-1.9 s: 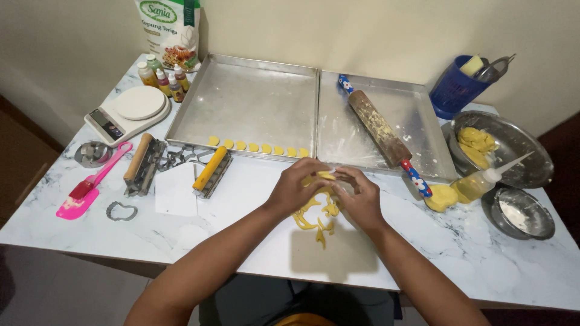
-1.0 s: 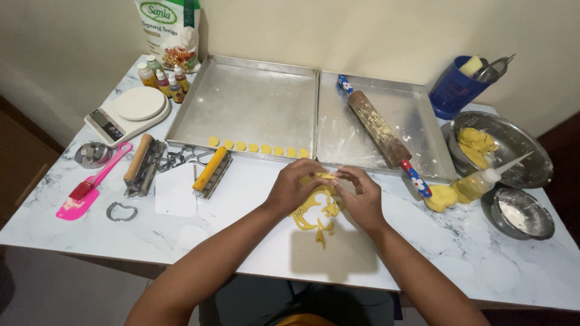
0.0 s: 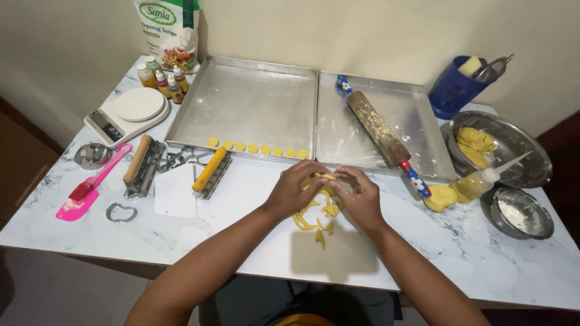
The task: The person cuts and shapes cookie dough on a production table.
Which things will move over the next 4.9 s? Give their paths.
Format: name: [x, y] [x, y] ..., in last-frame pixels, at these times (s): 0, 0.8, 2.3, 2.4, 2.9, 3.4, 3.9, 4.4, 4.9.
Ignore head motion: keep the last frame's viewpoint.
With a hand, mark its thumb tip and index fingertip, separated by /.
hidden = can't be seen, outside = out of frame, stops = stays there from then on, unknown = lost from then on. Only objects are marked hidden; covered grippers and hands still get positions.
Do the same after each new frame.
right hand: [332, 185]/[337, 168] [331, 187]/[336, 168] [337, 178]/[334, 175] [336, 179]/[333, 175] [326, 184]/[328, 180] [325, 186]/[328, 180] [329, 187]/[329, 174] stops

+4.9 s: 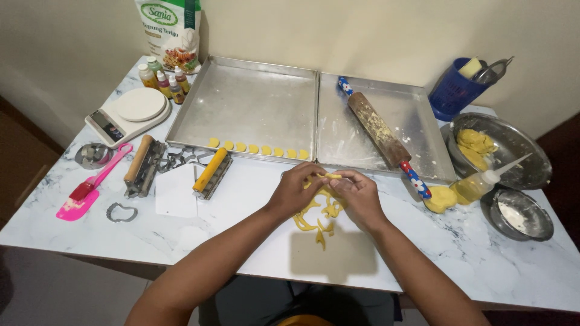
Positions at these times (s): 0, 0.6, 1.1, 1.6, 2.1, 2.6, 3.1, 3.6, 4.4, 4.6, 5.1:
small cut yellow dough cookie: [333, 176] [332, 177] [332, 178] [325, 179] [270, 109] [202, 131] [200, 136] stops
small metal cookie cutter: hidden hidden hidden [286, 176] [286, 176] [286, 176] [286, 176] [286, 176] [287, 180] [290, 183] [294, 192]
left hand: [327, 181]/[323, 173] [325, 182]/[323, 174] [328, 184]/[326, 175] [327, 186]/[328, 174] [273, 115]/[270, 108] [204, 135]/[199, 125] [202, 141]/[196, 133] [228, 112]/[221, 105] [287, 191]/[296, 175] [290, 198]/[301, 178] [291, 206]/[304, 189]
right hand: [334, 183]/[333, 176] [333, 183]/[332, 176] [334, 182]/[332, 177] [331, 186]/[334, 169] [333, 182]/[336, 168] [333, 182]/[333, 169] [333, 180]/[333, 168] [336, 176]/[336, 165] [327, 198]/[324, 192] [310, 220]/[303, 202] [316, 220]/[310, 211]

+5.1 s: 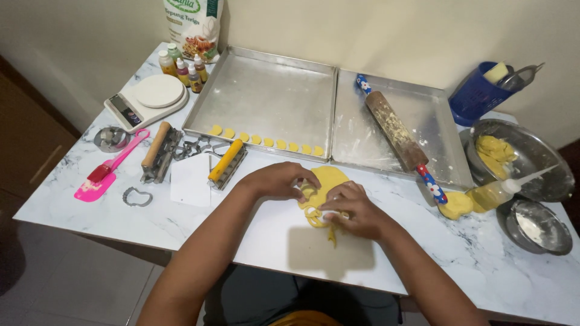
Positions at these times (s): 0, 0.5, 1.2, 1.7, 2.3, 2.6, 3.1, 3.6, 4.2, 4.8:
small metal cookie cutter: [307, 189] [307, 197] [308, 199] [308, 199] [308, 199] [308, 200] stops
left hand: [303, 203]/[317, 188] [300, 208]/[320, 196] [300, 188]/[308, 185] [300, 202]/[308, 194] [301, 205]/[305, 195] [302, 206]/[305, 194] [302, 206]/[305, 194] [303, 206]/[306, 195] stops
right hand: [327, 220]/[322, 209] [333, 208]/[325, 201] [321, 207]/[317, 194] [317, 207]/[316, 193] [318, 205]/[316, 200] [318, 208]/[315, 200] [314, 208]/[316, 201] [312, 206]/[314, 194] [317, 206]/[316, 199] [315, 208]/[317, 201]

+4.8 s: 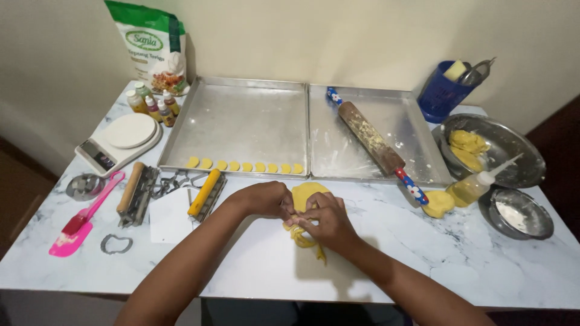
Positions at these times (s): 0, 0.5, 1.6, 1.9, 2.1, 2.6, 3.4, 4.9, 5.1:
left hand: [288, 225]/[288, 215] [288, 227]/[289, 215] [288, 230]/[301, 220] [285, 224]/[295, 224] [285, 224]/[288, 224] [285, 225]/[288, 224] [283, 230]/[293, 216] stops
right hand: [297, 225]/[298, 218] [297, 227]/[299, 219] [326, 195]/[317, 194] [327, 194]/[319, 192] [328, 194]/[319, 192] [332, 189]/[324, 191] [302, 230]/[300, 216] [299, 253]/[287, 236] [300, 250]/[302, 242]

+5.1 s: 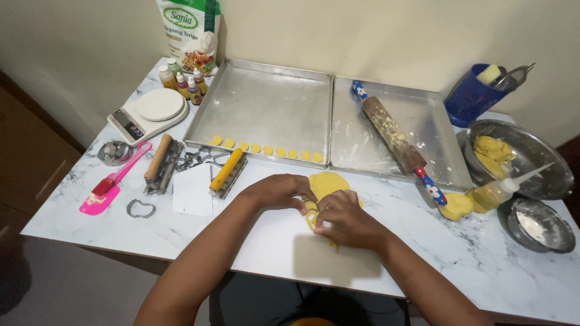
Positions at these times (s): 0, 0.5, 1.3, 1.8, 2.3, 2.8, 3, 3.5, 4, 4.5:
small metal cookie cutter: [311, 206] [311, 206] [290, 182] [288, 180] [290, 182] [290, 182] [290, 182] hidden hidden hidden
left hand: [304, 215]/[316, 203] [305, 214]/[315, 203] [288, 192]/[293, 178] [297, 191]/[304, 180] [314, 217]/[324, 220] [312, 211]/[322, 216] [317, 215]/[322, 216] [313, 205]/[319, 208] [301, 188]/[309, 191] [299, 189]/[308, 192]
right hand: [318, 237]/[321, 229] [321, 223]/[321, 215] [328, 218]/[325, 209] [331, 214]/[324, 211] [327, 215]/[328, 208] [335, 211]/[330, 204] [333, 216]/[331, 202] [322, 215]/[329, 203] [321, 209]/[327, 208] [320, 209]/[321, 202]

